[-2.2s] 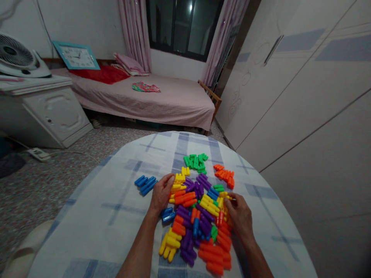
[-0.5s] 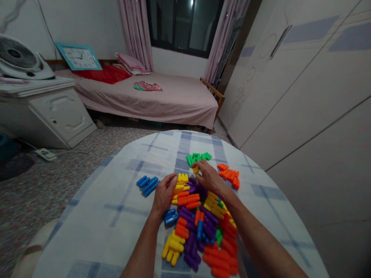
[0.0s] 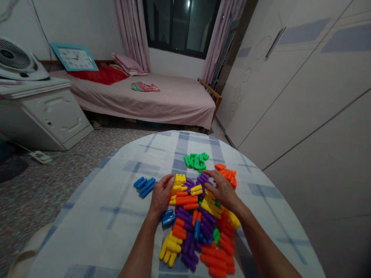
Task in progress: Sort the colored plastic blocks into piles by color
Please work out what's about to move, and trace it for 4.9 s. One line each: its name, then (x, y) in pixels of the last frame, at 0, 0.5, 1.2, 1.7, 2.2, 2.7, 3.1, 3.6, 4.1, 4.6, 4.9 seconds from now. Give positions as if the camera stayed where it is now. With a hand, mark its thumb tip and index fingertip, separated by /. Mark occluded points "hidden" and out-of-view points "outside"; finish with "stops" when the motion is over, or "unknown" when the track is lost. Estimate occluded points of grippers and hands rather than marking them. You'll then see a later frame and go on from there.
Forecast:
yellow two-tube block: hidden hidden (225, 179) (251, 208) (259, 217) stops
small yellow block: hidden hidden hidden hidden hidden (180, 179) (184, 172) (246, 200) (254, 209) (254, 209) hidden
long yellow block: (211, 206) (211, 206) (211, 206) (211, 206) (211, 206) (211, 206) (211, 206) (211, 206) (211, 206) (208, 201) (240, 198)
right hand: (207, 185)/(201, 174) (199, 181)/(194, 174) (222, 179)/(221, 174) (246, 207)/(245, 200) (205, 183)/(201, 174) (185, 183)/(177, 176) (188, 176)/(180, 170) (244, 207)/(241, 200) (228, 211)/(226, 199) (207, 207)/(208, 194) (233, 203)/(231, 194)

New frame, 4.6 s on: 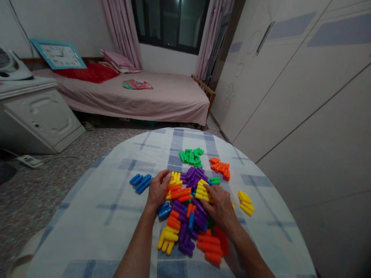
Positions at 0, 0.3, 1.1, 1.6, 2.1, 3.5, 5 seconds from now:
long yellow block: (203, 193) (232, 188) (242, 190) (244, 192) stops
yellow two-tube block: hidden hidden (217, 194) (217, 194) (217, 195) hidden (234, 188)
yellow three-tube block: (227, 208) (227, 208) (227, 208) hidden hidden (220, 202) (225, 209)
right hand: (202, 199)/(202, 187) (225, 193)/(224, 185) (240, 193)/(241, 184) (223, 199)/(223, 189) (216, 198)/(217, 192) (220, 204)/(219, 193) (243, 191)/(244, 187)

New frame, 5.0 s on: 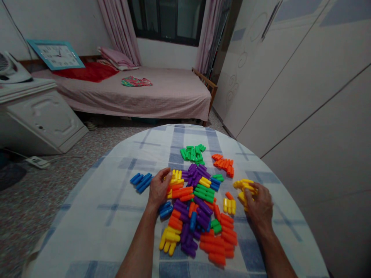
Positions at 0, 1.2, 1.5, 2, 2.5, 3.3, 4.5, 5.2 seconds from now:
yellow two-tube block: (239, 185) (234, 180) (232, 181) (229, 185) stops
yellow three-tube block: (230, 206) (230, 206) (230, 206) (230, 206) (226, 206) (237, 185) (234, 188) hidden
small orange peg: (229, 196) (229, 196) (229, 196) (229, 196) (232, 188) (237, 175) (225, 178) (222, 173)
right hand: (248, 189)/(249, 184) (232, 191)/(230, 183) (235, 190)/(235, 189) (233, 189)/(232, 188) (225, 201)/(224, 196) (237, 183)/(234, 179) (229, 187)/(228, 184) (226, 188)/(223, 178)

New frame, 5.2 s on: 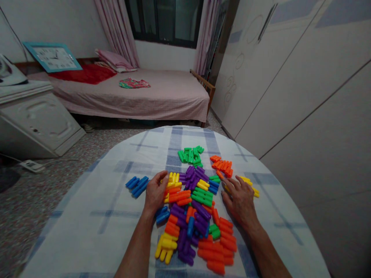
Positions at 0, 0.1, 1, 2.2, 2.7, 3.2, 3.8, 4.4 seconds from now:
small yellow block: (203, 185) (203, 185) (203, 184) (224, 188) (246, 182) hidden hidden hidden
left hand: (169, 175)/(168, 172) (169, 176)/(168, 172) (169, 175)/(168, 172) (169, 175)/(168, 172) (169, 175)/(168, 172) (169, 176)/(168, 172) (166, 176)/(167, 173) (191, 209)/(193, 195)
right hand: (225, 190)/(222, 180) (226, 189)/(223, 179) (208, 192)/(204, 183) (220, 188)/(218, 183) (244, 183)/(245, 177) (231, 192)/(229, 184) (252, 228)/(255, 215) (253, 226)/(251, 212)

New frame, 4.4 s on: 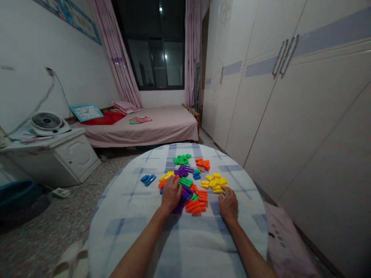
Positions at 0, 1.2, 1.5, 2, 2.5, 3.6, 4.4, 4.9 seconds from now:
orange block cluster: (196, 207) (200, 204) (207, 198) (205, 199) (202, 204) (201, 200) (218, 167) (214, 168)
left hand: (180, 186)/(181, 178) (191, 215)/(194, 204) (191, 215)/(193, 205) (191, 215)/(194, 204) (190, 213)/(191, 213) (192, 216)/(194, 214) (205, 203)/(209, 202) (205, 202)/(208, 202)
right hand: (222, 194)/(222, 187) (201, 205)/(201, 192) (208, 201)/(207, 193) (207, 202)/(203, 197) (201, 208)/(201, 202) (205, 206)/(202, 205) (219, 167)/(220, 168) (211, 160)/(211, 160)

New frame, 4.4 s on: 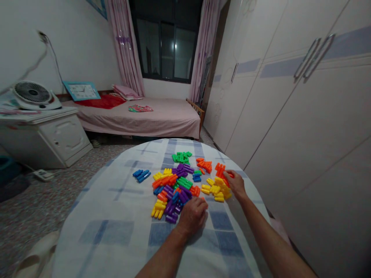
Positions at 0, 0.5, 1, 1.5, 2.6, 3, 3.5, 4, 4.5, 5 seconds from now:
orange and green block bunch: (195, 192) (195, 192) (195, 192) (196, 190) (191, 191) (188, 191) (189, 188) (189, 189) (189, 189) (200, 185)
long green block: (184, 183) (184, 183) (184, 183) (184, 183) (184, 183) (193, 180) (199, 179) stops
left hand: (204, 211)/(209, 211) (204, 210)/(207, 210) (207, 214)/(210, 215) (205, 207)/(206, 215) (200, 204)/(199, 213) stops
right hand: (224, 172)/(223, 173) (214, 162)/(213, 161) (204, 187)/(201, 182) (198, 198)/(192, 190) (195, 199)/(189, 189) (194, 199)/(188, 188) (194, 197)/(189, 188) (193, 195)/(190, 188) (193, 194)/(189, 187) (200, 188)/(198, 182)

